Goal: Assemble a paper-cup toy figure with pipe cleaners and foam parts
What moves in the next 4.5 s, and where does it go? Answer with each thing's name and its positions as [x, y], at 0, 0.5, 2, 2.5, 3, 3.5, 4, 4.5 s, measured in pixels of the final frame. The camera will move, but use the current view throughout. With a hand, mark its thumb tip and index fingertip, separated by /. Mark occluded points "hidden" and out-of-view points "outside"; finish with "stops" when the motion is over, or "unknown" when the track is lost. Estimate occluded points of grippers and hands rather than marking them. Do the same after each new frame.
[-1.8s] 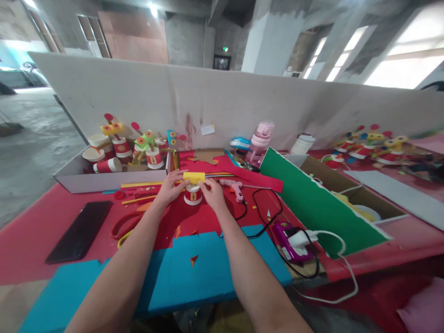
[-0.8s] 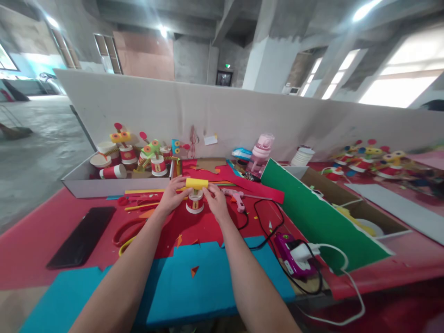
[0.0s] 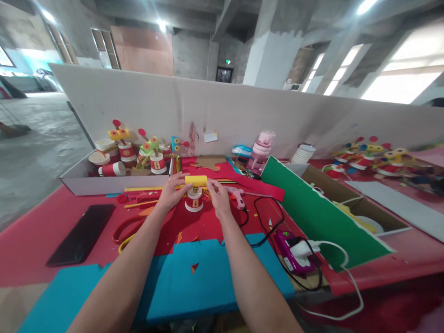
red and orange triangular foam scrap: [194, 267] [194, 267] [194, 267] [193, 265] [186, 316] hidden hidden hidden
small orange foam scrap: [196, 239] [196, 239] [196, 240] [190, 260] hidden hidden hidden hidden
left hand: [191, 184]/[191, 186] [161, 168]/[171, 171] [190, 237]/[193, 242] [189, 261]/[203, 262] [187, 318]/outside [187, 227]/[190, 233] [198, 216]/[196, 221] [202, 224]/[192, 230]
right hand: [208, 182]/[205, 181] [225, 178]/[216, 179] [198, 202]/[201, 214] [199, 201]/[202, 212] [197, 202]/[202, 214] [193, 208]/[196, 213] [203, 197]/[204, 209] [213, 194]/[212, 190]

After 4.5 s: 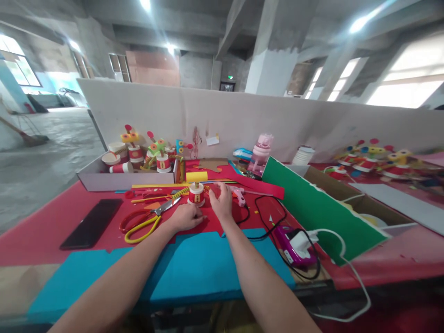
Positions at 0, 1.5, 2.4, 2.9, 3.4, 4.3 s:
left hand: [203, 218]/[193, 224] [204, 217]/[196, 222] [197, 208]/[202, 211] [194, 194]/[194, 199] [192, 195]/[191, 200] [191, 189]/[193, 191]
right hand: [214, 189]/[213, 185] [193, 193]/[201, 184] [213, 179]/[210, 193] [197, 190]/[195, 192] [193, 195]/[196, 196] [199, 184]/[200, 193]

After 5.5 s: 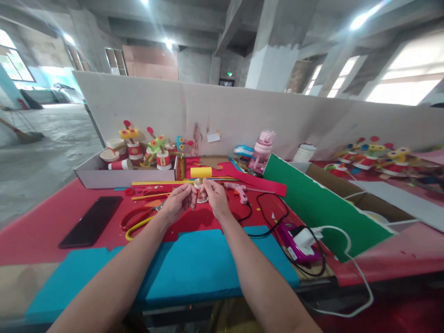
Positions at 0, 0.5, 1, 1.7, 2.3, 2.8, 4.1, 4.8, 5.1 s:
left hand: [194, 187]/[196, 193] [194, 189]/[201, 187] [194, 187]/[195, 188] [196, 188]/[193, 197] [208, 197]/[207, 187] [192, 184]/[193, 181] [178, 176]/[187, 179] [194, 186]/[195, 189] [196, 188]/[194, 191]
right hand: [202, 179]/[201, 190] [200, 181]/[197, 182] [204, 179]/[199, 180] [209, 176]/[205, 185] [209, 175]/[209, 197] [201, 182]/[200, 186] [232, 170]/[194, 175] [222, 171]/[194, 168] [223, 172]/[194, 170]

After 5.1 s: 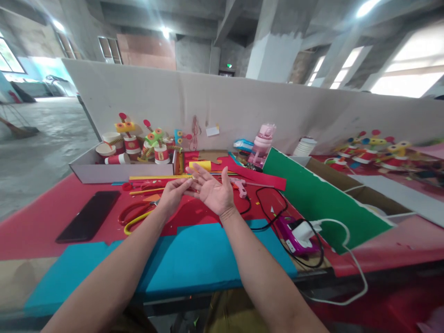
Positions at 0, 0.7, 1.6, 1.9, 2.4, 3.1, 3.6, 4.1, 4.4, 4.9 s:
left hand: [194, 182]/[193, 185] [191, 184]/[192, 186] [194, 185]/[195, 193] [197, 190]/[198, 188] [194, 190]/[194, 193] [194, 189]/[191, 196] [194, 188]/[189, 198] [187, 177]/[190, 196] [189, 177]/[191, 196] [190, 188]/[184, 201]
right hand: [222, 165]/[192, 164] [212, 173]/[189, 173] [217, 168]/[194, 171] [212, 169]/[186, 177] [200, 184]/[183, 184] [198, 187]/[183, 184] [198, 190]/[184, 186] [196, 177]/[203, 194] [203, 172]/[194, 186] [186, 200]/[179, 178]

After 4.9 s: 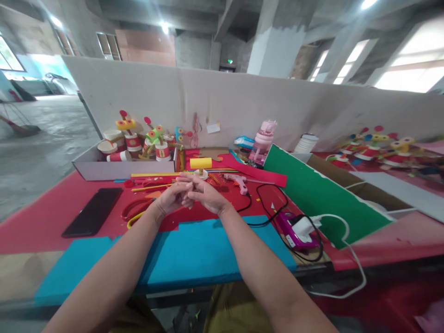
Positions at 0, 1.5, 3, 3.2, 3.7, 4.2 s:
left hand: [191, 184]/[186, 197] [197, 178]/[197, 195] [191, 176]/[197, 185] [200, 184]/[205, 189] [192, 173]/[197, 180] [173, 172]/[177, 174]
right hand: [188, 195]/[180, 175] [183, 187]/[178, 185] [195, 174]/[195, 189] [190, 177]/[194, 195] [211, 168]/[206, 181] [198, 182]/[208, 171]

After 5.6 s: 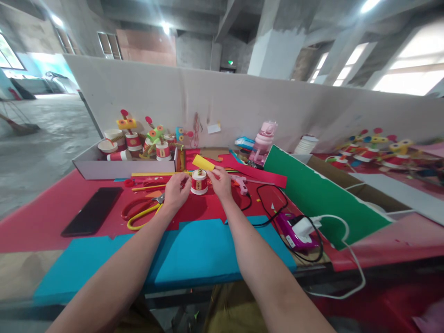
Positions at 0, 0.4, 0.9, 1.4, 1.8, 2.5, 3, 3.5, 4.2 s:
left hand: [190, 180]/[191, 182] [191, 180]/[192, 182] [193, 180]/[194, 174] [200, 180]/[198, 172] [200, 180]/[198, 172] [200, 180]/[199, 173] [200, 180]/[199, 173] [198, 179]/[197, 172] [187, 172]/[188, 169]
right hand: [208, 171]/[206, 172] [207, 170]/[205, 170] [207, 171]/[205, 174] [206, 172]/[204, 172] [206, 172]/[203, 175] [206, 172]/[203, 176] [206, 172]/[203, 173] [208, 170]/[207, 168] [220, 168]/[214, 170]

